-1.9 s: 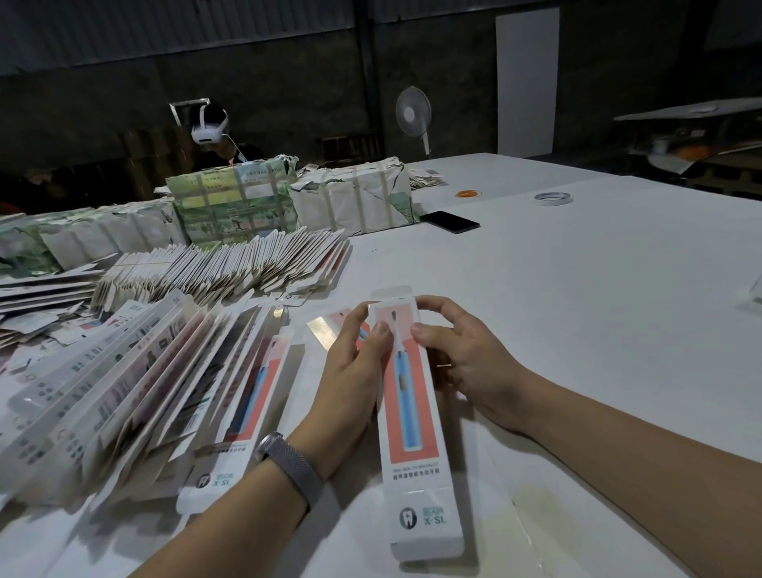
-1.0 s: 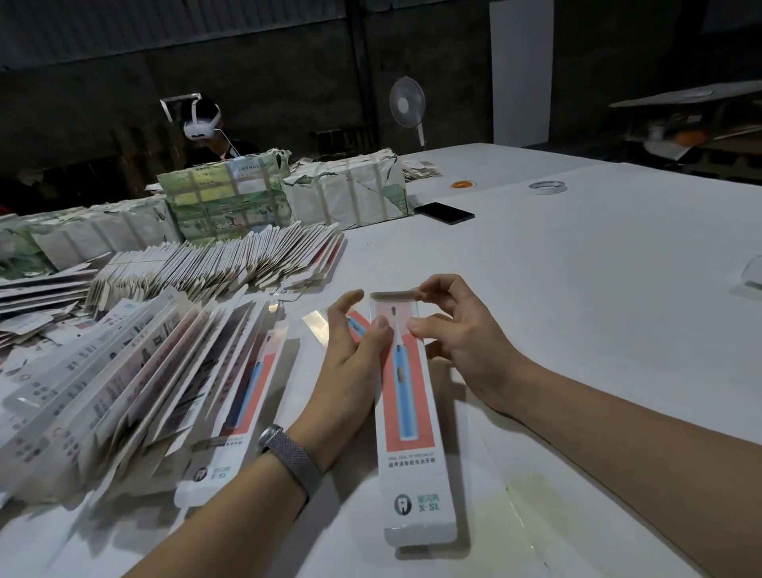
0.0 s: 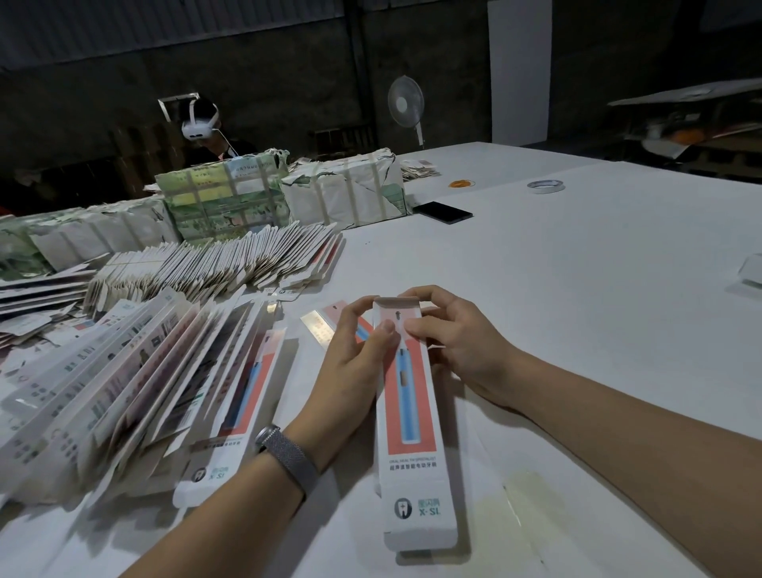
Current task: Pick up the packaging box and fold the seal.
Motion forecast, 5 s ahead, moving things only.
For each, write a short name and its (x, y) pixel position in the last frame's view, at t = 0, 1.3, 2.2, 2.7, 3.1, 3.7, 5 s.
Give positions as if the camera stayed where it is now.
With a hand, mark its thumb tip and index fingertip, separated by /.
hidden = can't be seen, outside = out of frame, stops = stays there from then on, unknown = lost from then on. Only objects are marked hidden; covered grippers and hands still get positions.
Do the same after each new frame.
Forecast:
white and pink toothbrush box: (407, 408) (416, 418) (419, 422) (413, 421) (412, 422) (406, 418) (407, 383)
left hand: (391, 322)/(383, 301) (415, 340)/(402, 294) (429, 338)/(404, 291) (413, 339)/(406, 297) (415, 343)/(411, 292) (402, 337)/(397, 302) (375, 314)/(353, 297)
right hand: (406, 315)/(397, 307) (408, 305)/(413, 315) (416, 301)/(417, 307) (418, 305)/(419, 308) (418, 302)/(413, 309) (418, 297)/(407, 305) (390, 316)/(395, 287)

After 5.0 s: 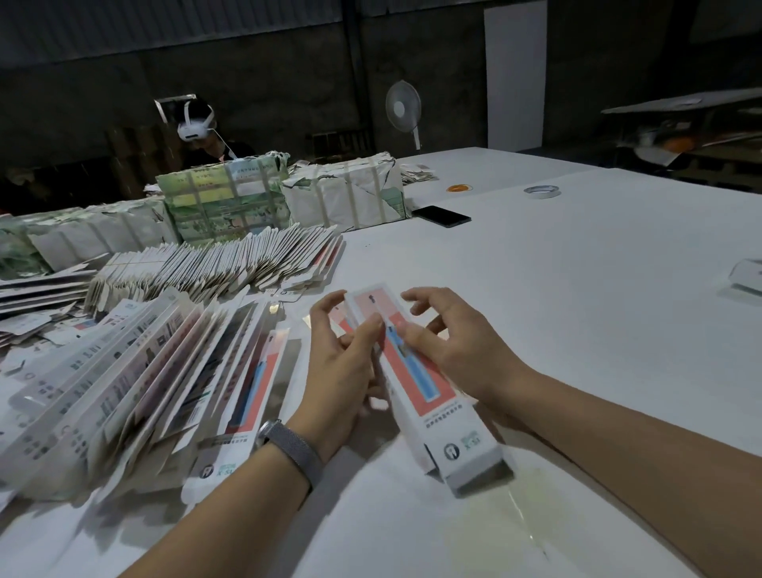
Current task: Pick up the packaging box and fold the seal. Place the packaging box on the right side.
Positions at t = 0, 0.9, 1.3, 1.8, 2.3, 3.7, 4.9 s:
white and pink toothbrush box: (417, 379) outside outside outside outside hidden hidden
white and pink toothbrush box: (341, 319) (341, 319) (341, 319) (362, 336) (379, 335) (410, 330) (413, 355)
left hand: (380, 314)/(358, 297) (374, 311)/(378, 296) (384, 325)/(398, 325) (398, 348)/(397, 340) (384, 350)/(392, 340) (422, 330)/(396, 309) (401, 320)/(421, 333)
right hand: (395, 316)/(399, 288) outside outside (424, 331)/(414, 323) (430, 318)/(420, 308) (432, 296)/(398, 291) (425, 297)/(412, 278)

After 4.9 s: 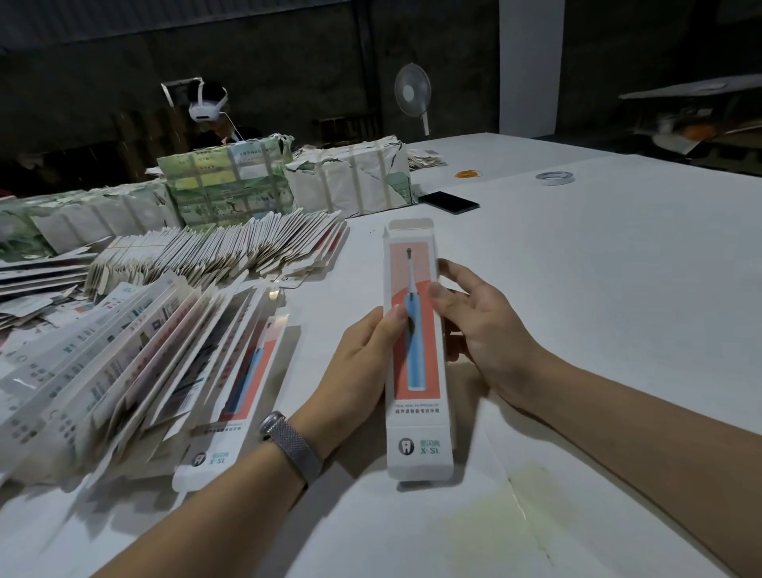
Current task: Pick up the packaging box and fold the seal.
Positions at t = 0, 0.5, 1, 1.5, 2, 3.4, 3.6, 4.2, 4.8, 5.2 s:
white and pink toothbrush box: (414, 346) (408, 372) (419, 388) (428, 397) (430, 394) (425, 395) (436, 407) (437, 409) (430, 414) (421, 414)
left hand: (402, 308)/(423, 323) (382, 298)/(374, 272) (387, 308)/(391, 288) (395, 311)/(404, 288) (402, 308)/(409, 286) (404, 313)/(400, 289) (420, 319)/(415, 293) (436, 332)/(422, 290) (433, 337)/(423, 281) (429, 337)/(422, 282)
right hand: (427, 284)/(415, 265) (413, 309)/(394, 290) (409, 313)/(406, 283) (421, 310)/(413, 289) (424, 311)/(421, 288) (413, 304)/(412, 291) (420, 280)/(430, 298) (424, 293)/(423, 301) (427, 292)/(425, 300) (432, 294)/(424, 296)

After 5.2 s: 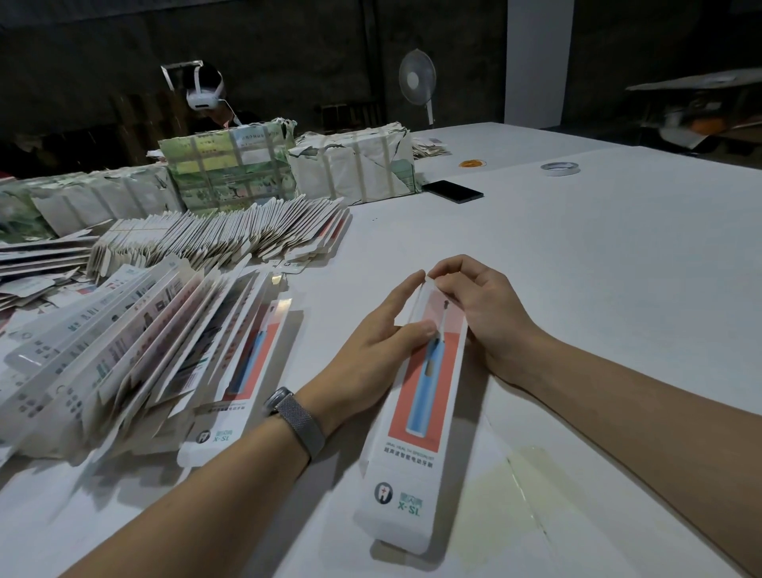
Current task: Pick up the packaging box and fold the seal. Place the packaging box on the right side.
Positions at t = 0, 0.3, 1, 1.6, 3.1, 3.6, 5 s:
white and pink toothbrush box: (423, 397) (423, 398) (415, 381) (414, 378) (442, 341) outside hidden
white and pink toothbrush box: (246, 373) (246, 373) (246, 373) (246, 373) (246, 373) hidden (265, 286)
left hand: (432, 320)/(426, 267) (430, 320)/(429, 274) (407, 302)/(397, 268) (407, 303)/(400, 260) (412, 289)/(378, 270) (389, 296)/(395, 288) (292, 324)/(298, 304)
right hand: (436, 280)/(428, 281) (435, 278)/(427, 284) (420, 281)/(427, 269) (425, 276)/(435, 277) (406, 339)/(403, 267) outside (390, 317)/(383, 322)

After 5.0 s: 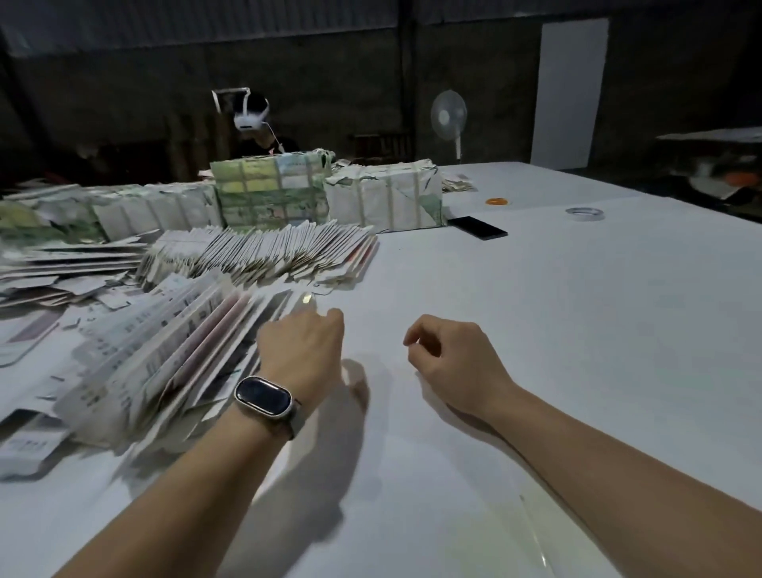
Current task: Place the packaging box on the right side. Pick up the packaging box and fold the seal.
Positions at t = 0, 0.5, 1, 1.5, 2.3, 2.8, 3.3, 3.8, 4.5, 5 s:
white and pink toothbrush box: (304, 307) (348, 292) (419, 352) (402, 346) (406, 358) (417, 364) (406, 376) (411, 381) (415, 395) (418, 396)
left hand: (321, 343)/(328, 325) (345, 313)/(349, 294) (383, 321)/(371, 302) (377, 293)/(412, 298) (398, 307)/(374, 284) (397, 311)/(388, 294) (380, 302)/(389, 296) (389, 305)/(390, 287) (400, 319)/(406, 302) (408, 320)/(407, 295)
right hand: (414, 346)/(406, 350) (413, 345)/(405, 347) (427, 311)/(420, 317) (401, 312)/(406, 289) (414, 321)/(416, 284) (424, 311)/(413, 293) (414, 324)/(412, 284) (421, 327)/(412, 283) (435, 312)/(424, 313) (436, 313)/(434, 290)

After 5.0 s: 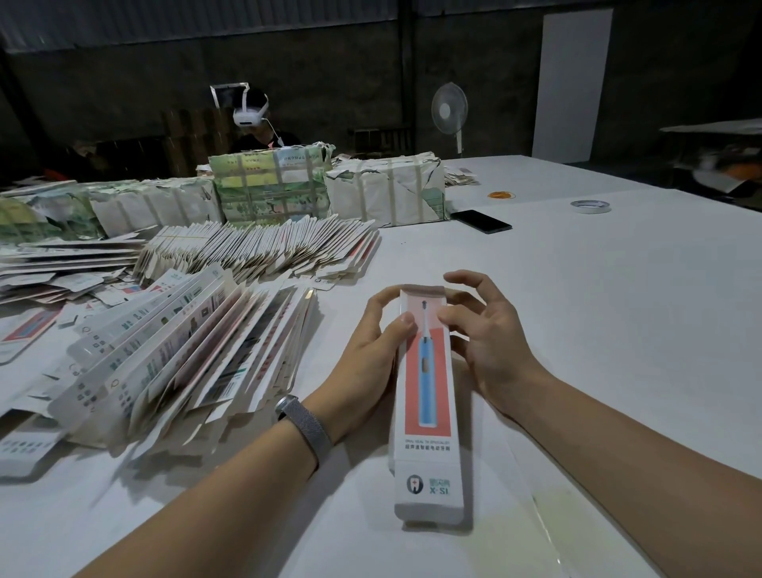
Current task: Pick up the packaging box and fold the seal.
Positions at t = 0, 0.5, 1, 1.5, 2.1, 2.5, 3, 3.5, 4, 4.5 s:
white and pink toothbrush box: (426, 393) (428, 399) (432, 411) (431, 413) (433, 415) (430, 415) (429, 421) (430, 402) stops
left hand: (413, 314)/(412, 289) (412, 320)/(414, 299) (425, 325)/(425, 303) (428, 329)/(426, 306) (435, 333)/(429, 304) (430, 334)/(426, 300) (431, 336)/(434, 303) (413, 319)/(413, 299) stops
right hand: (442, 307)/(440, 284) (447, 308)/(432, 301) (444, 302)/(439, 305) (439, 305)/(427, 318) (438, 299)/(429, 316) (442, 296)/(430, 307) (444, 302)/(433, 312) (442, 297)/(434, 294) (437, 296)/(437, 297) (438, 295)/(436, 303)

